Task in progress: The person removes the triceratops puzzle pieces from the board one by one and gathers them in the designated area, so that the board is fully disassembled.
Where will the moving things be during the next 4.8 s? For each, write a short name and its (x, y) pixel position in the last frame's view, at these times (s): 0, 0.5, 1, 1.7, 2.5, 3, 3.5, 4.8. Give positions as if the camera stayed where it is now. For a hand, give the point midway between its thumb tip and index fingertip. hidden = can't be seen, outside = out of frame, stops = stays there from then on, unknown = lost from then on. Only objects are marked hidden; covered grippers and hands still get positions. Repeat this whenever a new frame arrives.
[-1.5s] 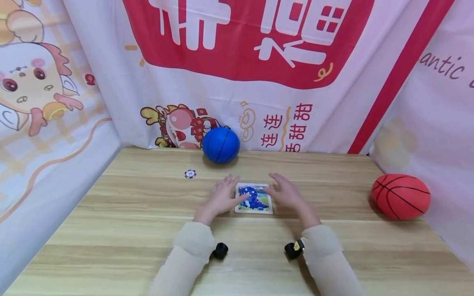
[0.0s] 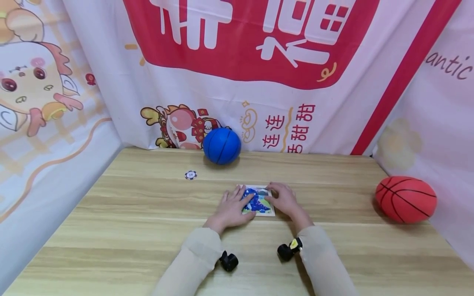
pale blue-green corner puzzle piece: (264, 192) (265, 192) (267, 189) (270, 186) (320, 185) (325, 190) stops
right hand: (261, 192) (261, 192) (263, 189) (269, 186) (316, 186) (325, 188) (324, 184) (255, 192)

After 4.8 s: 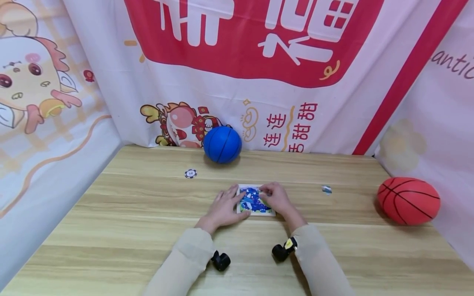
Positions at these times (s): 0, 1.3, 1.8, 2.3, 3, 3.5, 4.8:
blue and white edge puzzle piece: (255, 192) (255, 191) (277, 182) (310, 181) (310, 186) stops
right hand: (256, 192) (250, 190) (276, 182) (307, 182) (310, 186) (306, 179) (245, 194)

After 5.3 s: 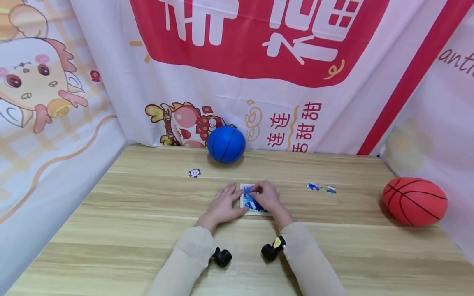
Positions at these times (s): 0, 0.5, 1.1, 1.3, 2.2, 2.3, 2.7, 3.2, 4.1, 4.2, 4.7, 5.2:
blue and white corner puzzle piece: (249, 191) (249, 189) (254, 182) (274, 178) (298, 185) stops
right hand: (248, 191) (247, 187) (255, 181) (272, 178) (298, 183) (297, 184) (297, 184) (286, 183) (267, 200) (267, 200) (267, 198) (272, 194)

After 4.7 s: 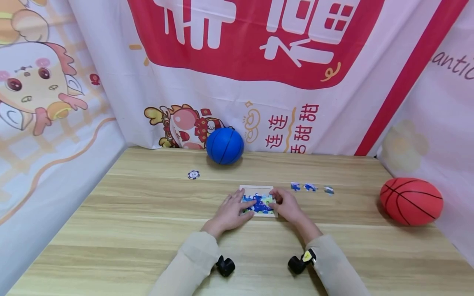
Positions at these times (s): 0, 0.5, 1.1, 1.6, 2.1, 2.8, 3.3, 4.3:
light green edge puzzle piece: (269, 200) (271, 196) (314, 195) (335, 202) stops
right hand: (265, 199) (270, 195) (312, 195) (334, 201) (331, 202) (294, 189) (257, 198) (256, 198)

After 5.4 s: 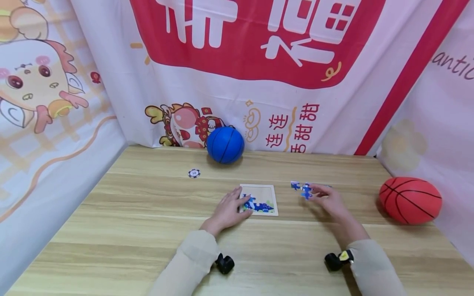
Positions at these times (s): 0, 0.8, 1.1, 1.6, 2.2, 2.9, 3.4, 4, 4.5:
dark blue cross-shaped puzzle piece: (307, 192) (314, 199) stops
light and dark blue puzzle piece: (251, 200) (251, 200) (251, 200) (251, 200) (248, 199) (249, 198) (262, 191) (302, 192) (299, 196)
right hand: (304, 192) (311, 197) (311, 197) (281, 190) (247, 198) (247, 198) (261, 190) (299, 192) (298, 196)

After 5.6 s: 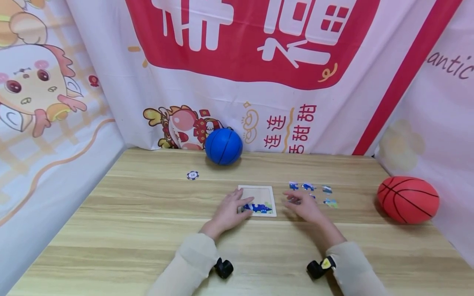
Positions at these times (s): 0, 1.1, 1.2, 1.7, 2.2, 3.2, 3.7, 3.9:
blue and green corner puzzle piece: (267, 209) (268, 209) (268, 208) (270, 206) (311, 205) (337, 218) stops
right hand: (280, 199) (265, 209) (265, 208) (269, 206) (309, 204) (335, 217) (334, 213) (325, 206)

